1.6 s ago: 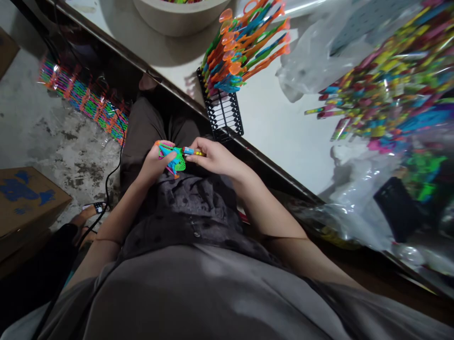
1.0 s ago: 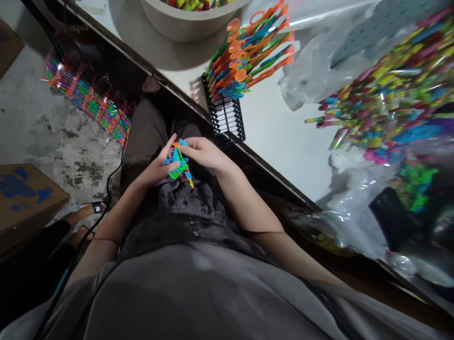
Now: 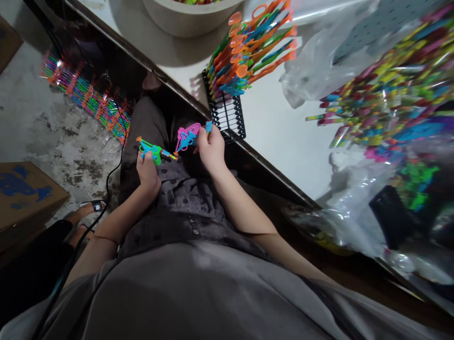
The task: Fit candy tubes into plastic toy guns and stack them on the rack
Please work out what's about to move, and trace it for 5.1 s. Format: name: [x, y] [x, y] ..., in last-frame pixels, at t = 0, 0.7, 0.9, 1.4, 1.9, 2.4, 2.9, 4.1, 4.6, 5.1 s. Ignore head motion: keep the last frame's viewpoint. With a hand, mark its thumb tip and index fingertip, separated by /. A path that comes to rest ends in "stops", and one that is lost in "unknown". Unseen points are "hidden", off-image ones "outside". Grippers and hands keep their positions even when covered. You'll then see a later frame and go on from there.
green and blue toy gun: [150, 151] [168, 136] [171, 137] [175, 140] [180, 142] [166, 141] [171, 142] [195, 30] stops
pink and blue toy gun: [188, 136] [163, 148] [167, 152] [170, 156] [174, 159] [216, 133] [294, 72] [285, 63] stops
blue and yellow candy tube: [168, 155] [169, 162] [168, 165] [167, 170] [169, 171] [167, 162] hidden hidden hidden hidden
blue and yellow candy tube: [209, 127] [193, 142] [192, 141] [189, 148] [192, 155] hidden hidden [268, 92] stops
black rack of stacked toy guns: [226, 96] [226, 96] [226, 96] [226, 96] [226, 96] [226, 96] [226, 96] [226, 87] [232, 83] [234, 83]
left hand: [151, 151]/[153, 151] [169, 143]/[160, 142] [176, 150]/[162, 141] [177, 153]/[164, 144] [183, 155]/[169, 145] [174, 155]/[162, 133] [176, 154]/[165, 135] [214, 82]/[210, 70] [215, 79]/[212, 79] [218, 78]/[214, 75]
right hand: [200, 127]/[195, 131] [183, 147]/[185, 146] [188, 146]/[189, 140] [183, 152]/[187, 148] [188, 161]/[191, 159] [219, 136]/[219, 130] [256, 81]/[259, 79] [235, 79]/[239, 82] [240, 79]/[245, 83] [239, 81]/[245, 86]

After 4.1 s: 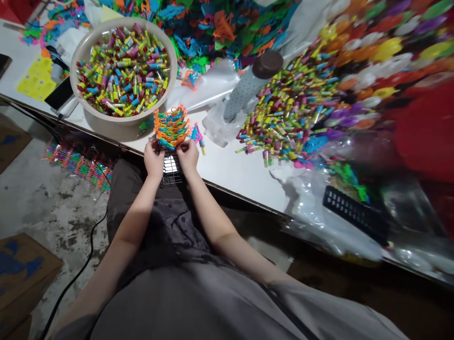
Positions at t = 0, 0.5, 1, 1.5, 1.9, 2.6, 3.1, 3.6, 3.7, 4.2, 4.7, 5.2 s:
green and blue toy gun: [145, 126] [145, 126] [145, 126] [145, 126] [145, 126] [153, 148] [165, 144] [164, 146] [163, 146] [170, 143] stops
pink and blue toy gun: [196, 135] [196, 135] [196, 135] [196, 135] [195, 139] [205, 151] [190, 150] [186, 145] [186, 146] [187, 145] [193, 143] [189, 143]
left hand: [163, 149]/[158, 143] [164, 147]/[162, 148] [166, 146]/[162, 145] [168, 140]/[160, 134] [141, 142]/[137, 136] [151, 161]/[148, 157] [164, 149]/[162, 143] unknown
right hand: [177, 144]/[181, 145] [180, 144]/[185, 145] [181, 145]/[186, 147] [179, 144]/[185, 145] [204, 154]/[205, 148] [189, 153]/[191, 156] [185, 152]/[190, 153] [182, 151]/[183, 149] [182, 151]/[184, 150] [181, 150]/[183, 148] [185, 150]/[186, 149] [182, 149]/[183, 144]

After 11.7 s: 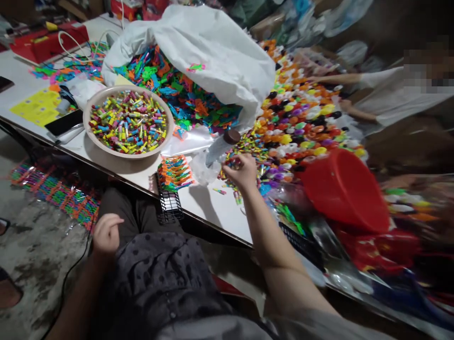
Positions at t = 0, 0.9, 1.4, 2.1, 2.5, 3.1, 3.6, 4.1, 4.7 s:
orange toy gun: hidden hidden hidden [154, 203] [140, 236] [135, 228] stops
pink candy tube: hidden hidden hidden hidden [159, 238] [164, 228] [164, 221] [163, 223] [163, 225]
left hand: [118, 221]/[122, 217] [118, 223]/[124, 222] [120, 222]/[126, 223] [123, 222]/[155, 205] [140, 226]/[136, 211] [135, 223]/[126, 213] [143, 229]/[134, 219] [140, 226]/[131, 217] [142, 225]/[136, 219]
right hand: [222, 164]/[228, 164] [204, 112]/[211, 107] unknown

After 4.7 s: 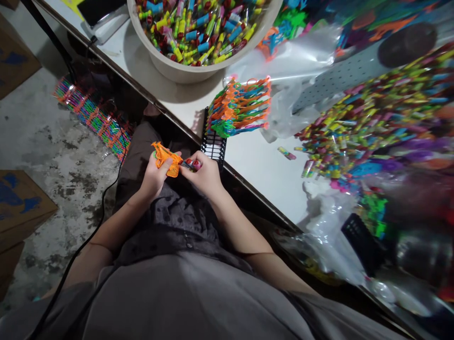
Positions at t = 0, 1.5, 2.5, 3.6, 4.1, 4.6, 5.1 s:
orange toy gun: [167, 160] [160, 163] [163, 163] [170, 177] [191, 205] [202, 199] [196, 151]
green and orange toy gun: [156, 154] [170, 160] [172, 159] [264, 151] [253, 136] [244, 133] [241, 131]
blue and yellow candy tube: [188, 162] [179, 172] [180, 171] [178, 188] [179, 177] [180, 164] [181, 150]
left hand: [174, 158]/[167, 152] [168, 161]/[162, 153] [171, 161]/[164, 151] [174, 171]/[176, 167] [190, 210]/[194, 206] [195, 205]/[202, 200] [185, 153]/[186, 145]
right hand: [178, 168]/[188, 168] [184, 166]/[179, 160] [185, 169]/[177, 158] [239, 150]/[239, 143] [235, 137]/[231, 139] [233, 135]/[229, 135] [231, 136]/[230, 136]

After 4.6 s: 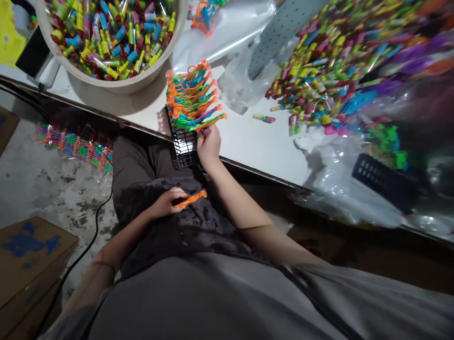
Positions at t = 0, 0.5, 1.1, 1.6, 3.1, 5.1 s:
orange toy gun: [192, 199] [168, 157] [165, 128] [173, 130] [175, 128] hidden
green and orange toy gun: [209, 122] [205, 121] [199, 125] [202, 123] [195, 124] hidden
blue and yellow candy tube: [159, 174] [154, 161] hidden hidden hidden hidden
left hand: [187, 207]/[192, 200] [158, 163]/[157, 155] [167, 133]/[160, 131] [171, 134]/[165, 134] [171, 136]/[166, 131] [129, 155]/[128, 144]

